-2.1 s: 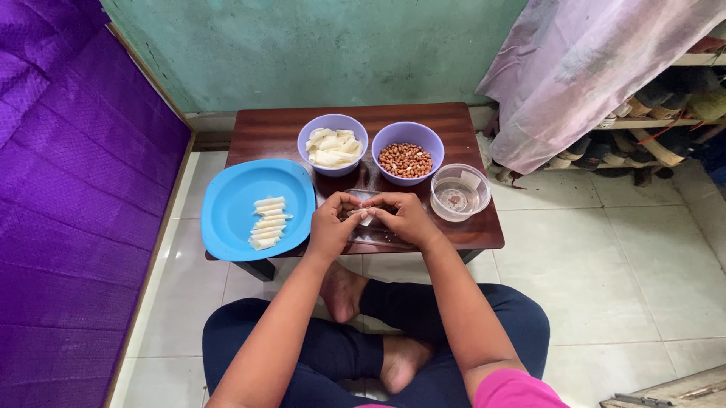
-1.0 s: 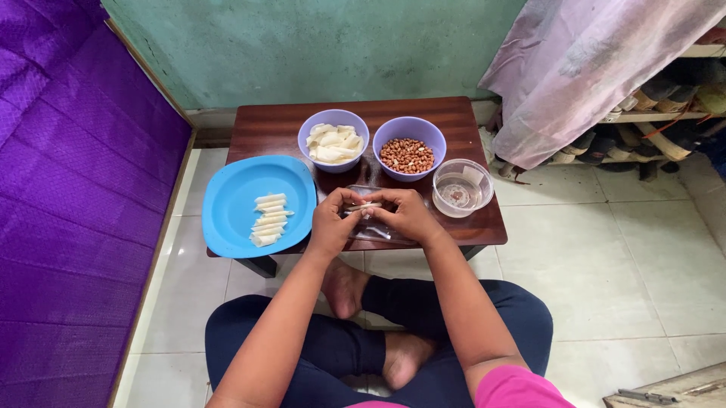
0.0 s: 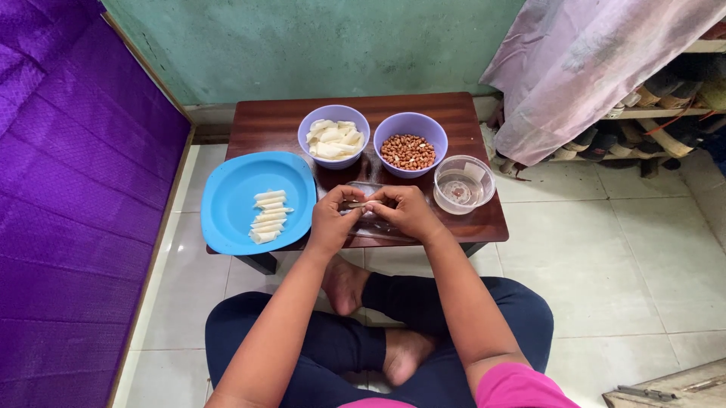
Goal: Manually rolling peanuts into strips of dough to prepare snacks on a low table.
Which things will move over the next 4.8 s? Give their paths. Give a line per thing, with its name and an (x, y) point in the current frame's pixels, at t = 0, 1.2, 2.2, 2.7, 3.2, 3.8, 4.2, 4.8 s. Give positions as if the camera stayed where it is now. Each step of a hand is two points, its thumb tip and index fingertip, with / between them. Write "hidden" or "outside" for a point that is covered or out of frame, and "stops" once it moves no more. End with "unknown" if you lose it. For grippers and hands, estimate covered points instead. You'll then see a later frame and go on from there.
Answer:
right hand: (371, 208)/(370, 205) (371, 211)/(368, 202) (374, 209)/(373, 204) (375, 211)/(371, 201) (375, 212)/(371, 201) (371, 212)/(389, 210) (370, 211)/(380, 196) (368, 214)/(387, 211)

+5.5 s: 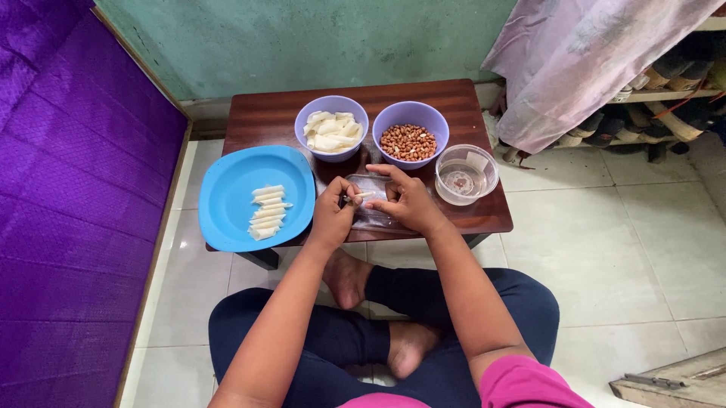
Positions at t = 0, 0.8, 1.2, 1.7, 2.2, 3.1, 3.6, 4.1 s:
right hand: (368, 208)/(367, 170) (370, 207)/(386, 204) (370, 205)/(381, 198) (370, 206)/(384, 201) (370, 204)/(377, 194) (370, 204)/(385, 202) (370, 206)/(386, 203) (369, 208)/(374, 197)

